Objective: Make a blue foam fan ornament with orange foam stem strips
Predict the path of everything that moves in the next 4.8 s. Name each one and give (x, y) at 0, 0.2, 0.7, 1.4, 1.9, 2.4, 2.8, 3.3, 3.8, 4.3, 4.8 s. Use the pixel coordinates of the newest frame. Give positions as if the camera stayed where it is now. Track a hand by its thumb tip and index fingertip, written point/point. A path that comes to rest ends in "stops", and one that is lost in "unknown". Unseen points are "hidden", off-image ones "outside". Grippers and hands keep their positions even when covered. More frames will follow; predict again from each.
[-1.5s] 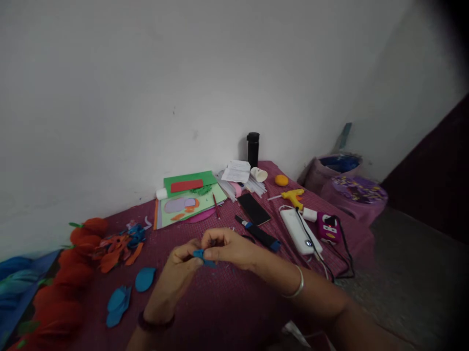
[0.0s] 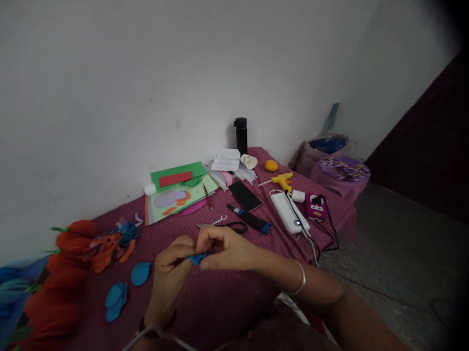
folded blue foam pieces: (199, 258) (199, 254) (194, 245) (182, 223) (182, 226) stops
left hand: (198, 257)/(199, 259) (199, 254)/(199, 258) (199, 248)/(199, 255) (179, 224)/(181, 229) (178, 228)/(178, 233) (178, 229)/(182, 231) (178, 228)/(179, 232) (178, 229)/(179, 232) (178, 230)/(180, 233) (181, 224)/(183, 226) (180, 231)/(181, 218)
right hand: (198, 271)/(202, 255) (196, 265)/(202, 250) (196, 251)/(199, 245) (185, 223)/(184, 223) (187, 224)/(188, 225) stops

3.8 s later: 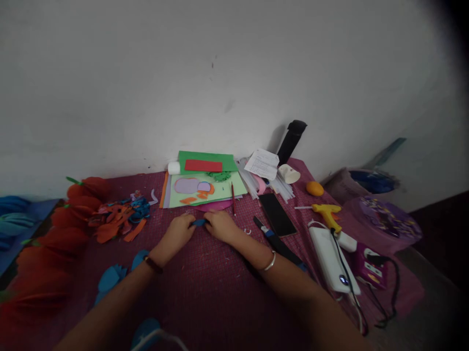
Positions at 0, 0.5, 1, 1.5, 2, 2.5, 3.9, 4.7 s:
folded blue foam pieces: (199, 222) (201, 222) (202, 223) (199, 222) (197, 212) (210, 263) (211, 272) (206, 298)
left hand: (193, 225)/(194, 229) (199, 221)/(200, 224) (196, 229)/(200, 213) (198, 225)/(201, 222) (192, 215)/(190, 221) (208, 266)/(206, 258) (213, 275)/(207, 272) (206, 301)/(207, 308)
right hand: (207, 223)/(206, 223) (207, 223)/(203, 220) (206, 224)/(205, 223) (206, 223)/(204, 221) (202, 221)/(199, 203) (216, 285)/(217, 285) (329, 219)/(333, 213) unknown

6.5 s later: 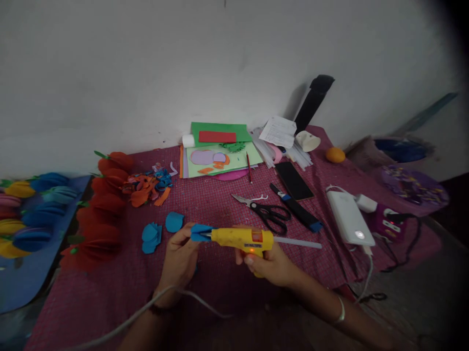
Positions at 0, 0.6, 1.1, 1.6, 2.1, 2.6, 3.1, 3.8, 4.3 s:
yellow hot glue gun: (245, 241) (249, 239) (249, 247) (248, 247) (249, 252) (247, 252) (250, 253) (252, 252) (247, 254)
right hand: (244, 258)/(231, 232) (246, 257)/(231, 245) (242, 269)/(232, 237) (240, 269)/(233, 236) (238, 273)/(229, 240) (238, 275)/(230, 238) (241, 272)/(231, 238) (241, 273)/(236, 237) (241, 276)/(232, 240)

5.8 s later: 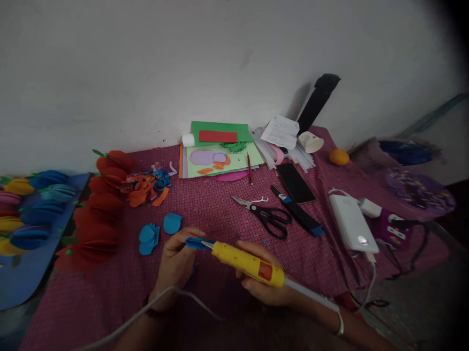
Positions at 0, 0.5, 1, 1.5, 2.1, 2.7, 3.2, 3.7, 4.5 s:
yellow hot glue gun: (251, 265) (251, 263) (248, 261) (250, 265) (251, 265) (249, 268) (251, 266) (250, 268) (255, 244)
left hand: (196, 241)/(194, 245) (198, 242)/(194, 244) (199, 243)/(195, 243) (199, 246)/(200, 246) (195, 246)/(194, 248) (198, 252)/(199, 251) (190, 246)/(191, 247) (198, 250)/(197, 251) (197, 247)/(196, 251)
right hand: (242, 287)/(236, 247) (243, 285)/(236, 244) (243, 283)/(232, 245) (242, 288)/(234, 248) (241, 285)/(236, 248) (242, 286)/(237, 247) (243, 283)/(239, 246) (242, 285)/(235, 247) (246, 263)/(237, 231)

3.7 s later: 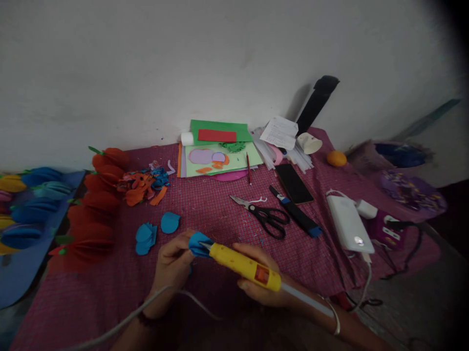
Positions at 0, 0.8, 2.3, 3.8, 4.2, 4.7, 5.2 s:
yellow hot glue gun: (248, 268) (254, 244) (253, 265) (248, 284) (250, 279) (248, 283) (253, 277)
right hand: (240, 285)/(234, 247) (245, 263)/(236, 231) (243, 293)/(237, 236) (234, 301)/(228, 250) (234, 297)/(231, 249) (233, 303)/(227, 253) (237, 295)/(235, 249)

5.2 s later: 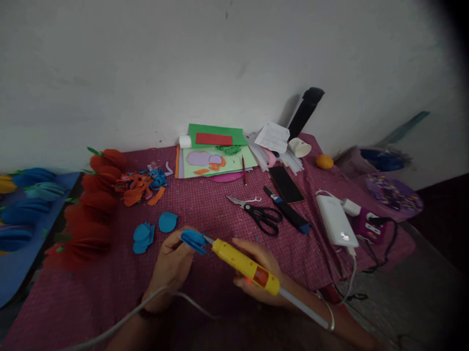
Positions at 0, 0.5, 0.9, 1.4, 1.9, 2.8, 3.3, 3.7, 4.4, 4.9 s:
folded blue foam pieces: (194, 241) (195, 244) (195, 245) (195, 245) (197, 245) (195, 250) (199, 254) (194, 246) (195, 248) (196, 252)
yellow hot glue gun: (248, 267) (253, 261) (249, 257) (249, 256) (248, 264) (245, 281) (245, 281) (250, 275) (253, 264) (250, 265)
left hand: (195, 238)/(195, 242) (198, 240)/(193, 248) (199, 240)/(196, 248) (199, 241)/(196, 250) (197, 242)/(198, 245) (193, 250)/(194, 248) (200, 253)/(202, 254) (194, 246)/(194, 249) (195, 245)/(194, 250) (195, 251)/(196, 249)
right hand: (234, 284)/(232, 243) (243, 285)/(232, 241) (245, 282)/(227, 241) (244, 277)/(227, 241) (238, 289)/(228, 246) (231, 301)/(227, 252) (230, 302)/(225, 249) (232, 297)/(228, 249) (246, 293)/(232, 241) (245, 297)/(229, 247)

